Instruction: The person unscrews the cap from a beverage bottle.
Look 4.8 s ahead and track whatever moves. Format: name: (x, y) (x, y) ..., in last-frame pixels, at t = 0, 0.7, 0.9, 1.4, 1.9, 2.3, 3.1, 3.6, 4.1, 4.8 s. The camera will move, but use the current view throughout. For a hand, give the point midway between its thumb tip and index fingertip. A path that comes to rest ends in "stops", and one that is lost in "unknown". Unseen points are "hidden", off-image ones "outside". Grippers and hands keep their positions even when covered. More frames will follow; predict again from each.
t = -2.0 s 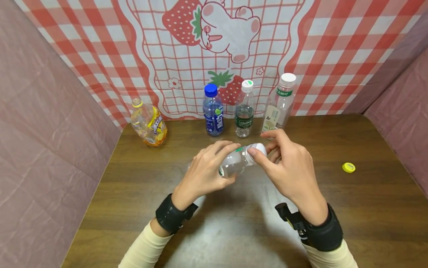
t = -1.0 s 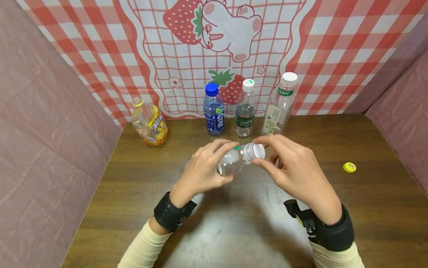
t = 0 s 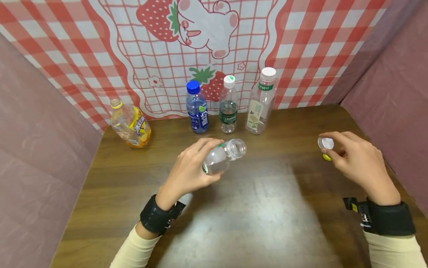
clear square tea bottle: (211, 162) (209, 162) (209, 162) (208, 161) (206, 161) (202, 160) (163, 123) (165, 112) stops
wide plain white cap: (326, 143) (345, 160) stops
left hand: (227, 158) (225, 157) (224, 157) (223, 156) (221, 154) (219, 153) (169, 111) (171, 100) (170, 102) (196, 115)
right hand: (326, 145) (343, 159) (341, 160) (342, 156) (285, 132) (239, 130) (233, 141) (237, 140) stops

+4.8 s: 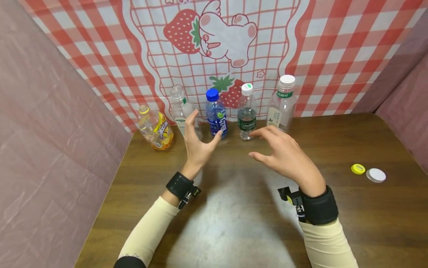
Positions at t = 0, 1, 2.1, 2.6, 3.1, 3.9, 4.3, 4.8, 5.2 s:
blue drink bottle: (216, 117) (218, 116) (218, 154) (218, 156) (214, 154) (222, 167) (220, 164) (217, 161) (217, 160)
blue cap: (212, 95) (214, 94) (229, 140) (239, 146) (242, 149) (244, 155) (242, 151) stops
left hand: (212, 121) (224, 102) (233, 145) (237, 150) (238, 151) (242, 162) (240, 158) stops
right hand: (254, 146) (257, 146) (255, 145) (250, 142) (244, 150) (244, 157) (242, 155) (252, 148) (251, 152)

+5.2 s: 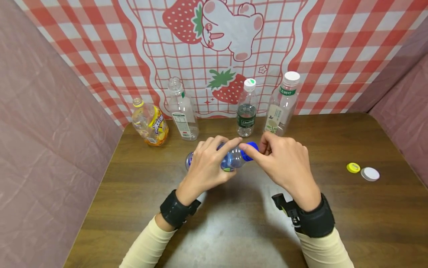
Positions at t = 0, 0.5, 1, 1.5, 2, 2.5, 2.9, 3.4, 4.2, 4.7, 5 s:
blue cap: (250, 150) (251, 151) (248, 150) (246, 148) (243, 142) (243, 143) (241, 141) (245, 145) stops
right hand: (257, 151) (255, 151) (250, 152) (249, 150) (248, 141) (246, 142) (244, 140) (250, 146) (248, 143) (251, 144) (252, 147)

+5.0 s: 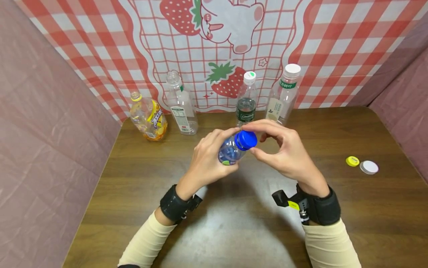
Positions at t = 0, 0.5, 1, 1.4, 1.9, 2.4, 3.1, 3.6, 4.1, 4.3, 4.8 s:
blue drink bottle: (225, 154) (230, 153) (229, 152) (227, 151) (226, 150) (225, 150) (219, 145) (215, 138) (217, 105) stops
blue cap: (246, 139) (288, 151) (353, 167) (365, 177) (365, 179) (364, 178) (366, 181) stops
left hand: (242, 147) (246, 148) (243, 146) (241, 145) (241, 144) (240, 144) (233, 138) (227, 128) (224, 93) (225, 92) (225, 95)
right hand: (252, 141) (291, 153) (353, 166) (365, 176) (365, 179) (361, 175) (259, 139) (262, 142) (265, 144) stops

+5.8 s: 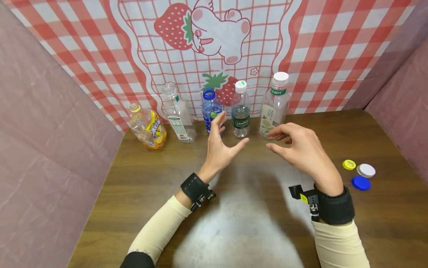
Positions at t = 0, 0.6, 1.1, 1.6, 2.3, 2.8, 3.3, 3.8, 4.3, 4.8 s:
clear water bottle with dark green label: (241, 114) (242, 114) (242, 114) (241, 124) (221, 155) (216, 152) (220, 154) stops
small white cap with green logo: (241, 86) (241, 86) (241, 86) (245, 95) (247, 139) (249, 143) (252, 142) (248, 142) (246, 141) (244, 139)
left hand: (239, 125) (250, 100) (248, 101) (249, 113) (237, 147) (233, 144) (237, 146) (237, 149) stops
right hand: (271, 142) (275, 142) (274, 143) (273, 141) (257, 137) (255, 146) (256, 144) (250, 143) (247, 142) (246, 139)

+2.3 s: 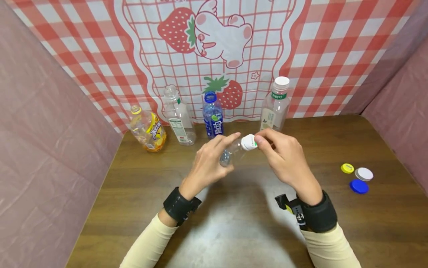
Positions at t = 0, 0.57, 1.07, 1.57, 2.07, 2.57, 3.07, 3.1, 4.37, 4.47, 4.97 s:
right hand: (260, 140) (258, 149) (258, 147) (252, 146) (249, 145) (249, 142) (260, 147) (260, 148) (252, 147) stops

